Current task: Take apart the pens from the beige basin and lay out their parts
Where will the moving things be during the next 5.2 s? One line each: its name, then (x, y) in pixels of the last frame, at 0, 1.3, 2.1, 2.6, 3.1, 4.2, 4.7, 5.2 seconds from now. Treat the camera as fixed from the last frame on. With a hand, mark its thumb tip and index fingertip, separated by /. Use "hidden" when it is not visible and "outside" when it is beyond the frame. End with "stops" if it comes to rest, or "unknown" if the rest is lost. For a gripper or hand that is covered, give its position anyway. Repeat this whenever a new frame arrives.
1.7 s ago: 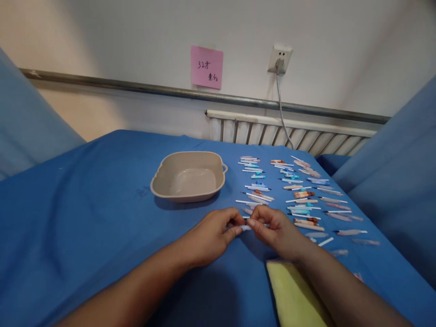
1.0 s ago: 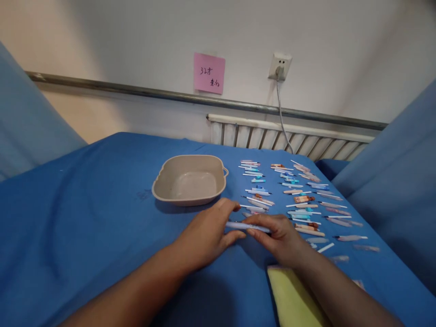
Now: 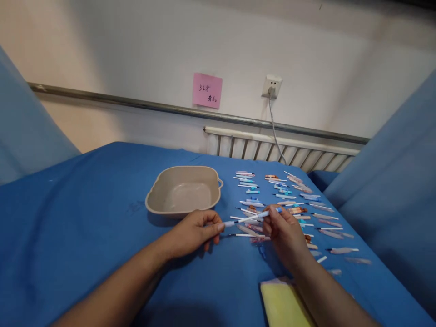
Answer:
pale lavender pen front barrel: (226, 224) (224, 220) (226, 224) (227, 226) (228, 227) (226, 225) (231, 228) (238, 233)
blue pen rear barrel: (272, 213) (276, 213) (272, 215) (271, 215) (275, 215) (258, 221) (274, 220) (297, 214)
white pen refill: (248, 219) (241, 220) (243, 223) (245, 225) (245, 227) (245, 221) (250, 228) (263, 221)
left hand: (229, 226)/(220, 234) (235, 227)/(223, 236) (239, 233)/(226, 240) (240, 238)/(229, 243) (241, 239)/(230, 244) (241, 237)/(232, 242) (242, 233)/(240, 242) (245, 239)/(246, 246)
right hand: (271, 208)/(268, 214) (277, 201)/(274, 214) (271, 204)/(269, 213) (270, 205)/(270, 212) (273, 206)/(271, 213) (251, 222)/(247, 231) (262, 214)/(259, 219) (284, 206)/(280, 212)

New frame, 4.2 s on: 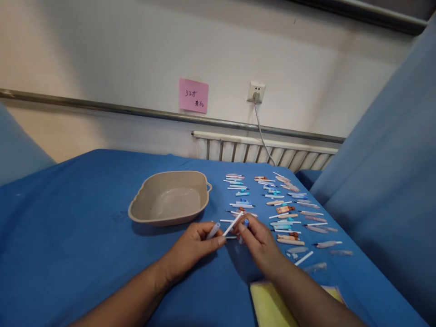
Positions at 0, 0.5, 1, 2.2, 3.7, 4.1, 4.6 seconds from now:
pale lavender pen front barrel: (214, 230) (219, 233) (226, 238) (222, 238) (214, 238) (216, 230) (221, 237)
blue pen rear barrel: (245, 223) (260, 221) (282, 214) (283, 220) (271, 215) (270, 214) (268, 216)
white pen refill: (233, 224) (238, 231) (250, 223) (250, 225) (246, 228) stops
left hand: (228, 241)/(220, 247) (230, 236)/(228, 247) (233, 243)/(235, 250) (231, 243)/(235, 243) (221, 247)/(214, 251) (223, 233)/(216, 229) (234, 244)/(227, 244)
right hand: (239, 225)/(235, 234) (248, 216)/(247, 222) (269, 207)/(266, 212) (271, 212)/(267, 219) (260, 208)/(259, 217) stops

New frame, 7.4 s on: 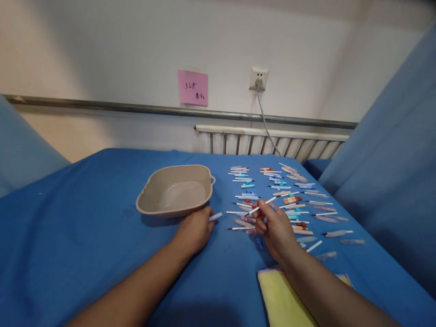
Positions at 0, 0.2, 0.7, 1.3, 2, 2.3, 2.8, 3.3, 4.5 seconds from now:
pale lavender pen front barrel: (215, 217) (210, 212) (209, 213) (210, 215) (213, 232) (217, 239) (216, 235) (208, 221) (217, 227)
blue pen rear barrel: (270, 209) (270, 210) (268, 216) (266, 219) (262, 219) (260, 220) (262, 217) (261, 217) (269, 215)
white pen refill: (262, 206) (260, 207) (260, 211) (260, 213) (252, 217) (249, 220) (253, 215) (252, 215) (257, 208)
small metal pen spring: hidden hidden (229, 219) (232, 222) (229, 228) (230, 233) (227, 226) (223, 219) (237, 228)
left hand: (216, 220)/(213, 223) (222, 213)/(219, 224) (228, 217)/(223, 221) (232, 220)/(226, 224) (234, 231)/(230, 230) (234, 236)/(233, 232) (231, 230)/(230, 227) (228, 221)/(225, 219) (239, 230)/(235, 228)
right hand: (261, 199)/(255, 207) (259, 200)/(254, 208) (250, 210)/(250, 215) (246, 213)/(248, 220) (246, 216)/(248, 224) (246, 217)/(248, 230) (250, 213)/(249, 222) (245, 215)/(245, 221) (253, 205)/(253, 213)

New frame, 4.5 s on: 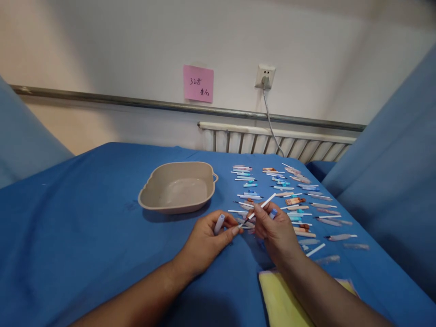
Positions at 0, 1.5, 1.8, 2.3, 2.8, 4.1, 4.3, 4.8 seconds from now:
pale lavender pen front barrel: (219, 224) (223, 226) (206, 211) (200, 209) (200, 210) (197, 206) (199, 207) (205, 213)
blue pen rear barrel: (272, 214) (270, 217) (253, 232) (247, 241) (247, 243) (253, 235) (252, 236) (251, 240)
white pen refill: (261, 207) (259, 208) (240, 223) (235, 232) (233, 230) (235, 224) (235, 225) (233, 227)
left hand: (242, 229)/(238, 226) (243, 233)/(241, 235) (229, 215)/(228, 214) (224, 210)/(223, 206) (226, 211)/(224, 214) (221, 205)/(221, 202) (222, 208)/(220, 209) (224, 212)/(224, 214)
right hand: (256, 204)/(256, 212) (251, 210)/(251, 216) (237, 229)/(236, 236) (232, 242)/(235, 249) (234, 242)/(239, 250) (236, 232)/(232, 241) (236, 233)/(232, 242) (235, 237)/(240, 248)

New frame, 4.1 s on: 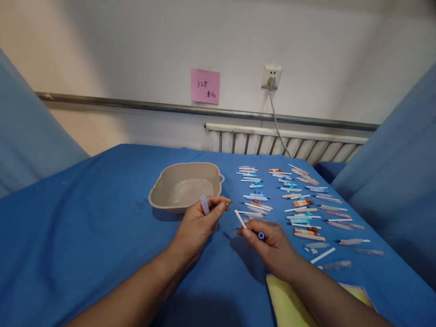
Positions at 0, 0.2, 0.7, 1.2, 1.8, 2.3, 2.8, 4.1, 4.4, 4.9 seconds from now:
pale lavender pen front barrel: (205, 205) (207, 206) (213, 212) (214, 215) (212, 215) (221, 223) (230, 231) (221, 216) stops
blue pen rear barrel: (260, 235) (259, 236) (258, 240) (259, 240) (257, 240) (260, 234) (276, 216) (279, 218) (277, 219) (271, 223)
white pen refill: (243, 223) (242, 225) (240, 226) (240, 228) (240, 230) (244, 224) (264, 208) (269, 209) (268, 210) (265, 214)
left hand: (228, 204)/(228, 202) (230, 207)/(227, 208) (231, 212)/(231, 213) (233, 214)/(232, 218) (237, 218)/(236, 206) (244, 226)/(245, 221) (236, 240)/(233, 241) (244, 225)/(237, 226) stops
right hand: (243, 232)/(239, 241) (243, 233)/(240, 241) (242, 236)/(247, 248) (242, 237)/(247, 250) (240, 237)/(246, 250) (242, 229)/(246, 245) (262, 205)/(255, 215) (264, 209)/(258, 214) (261, 210)/(257, 217) (251, 217)/(250, 223)

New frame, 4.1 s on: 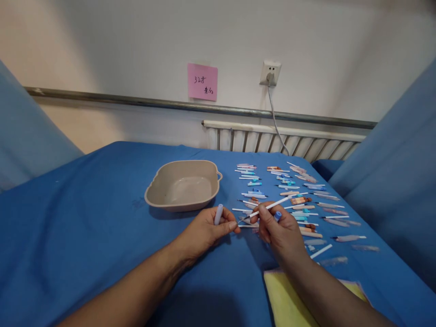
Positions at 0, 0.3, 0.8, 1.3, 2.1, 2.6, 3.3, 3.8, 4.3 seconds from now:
pale lavender pen front barrel: (219, 214) (219, 215) (219, 215) (218, 212) (238, 222) (240, 223) (236, 234) (236, 232) (237, 249)
blue pen rear barrel: (277, 216) (275, 217) (269, 222) (271, 218) (278, 217) (275, 219) (267, 221) (286, 219) (283, 219)
white pen refill: (267, 207) (266, 208) (263, 213) (265, 210) (269, 207) (268, 209) (261, 209) (256, 210) (254, 222)
left hand: (241, 224)/(235, 225) (242, 225)/(235, 226) (242, 222)/(235, 225) (235, 211)/(236, 219) (241, 217)/(234, 231) (242, 217)/(234, 232) (243, 222)/(244, 234) (243, 221)/(243, 231) (248, 231)/(250, 240)
right hand: (261, 207)/(256, 212) (259, 208)/(255, 215) (249, 215)/(248, 222) (253, 211)/(251, 217) (260, 208)/(256, 212) (254, 211)/(252, 217) (248, 219)/(245, 221) (265, 210)/(266, 192) (262, 209)/(258, 207)

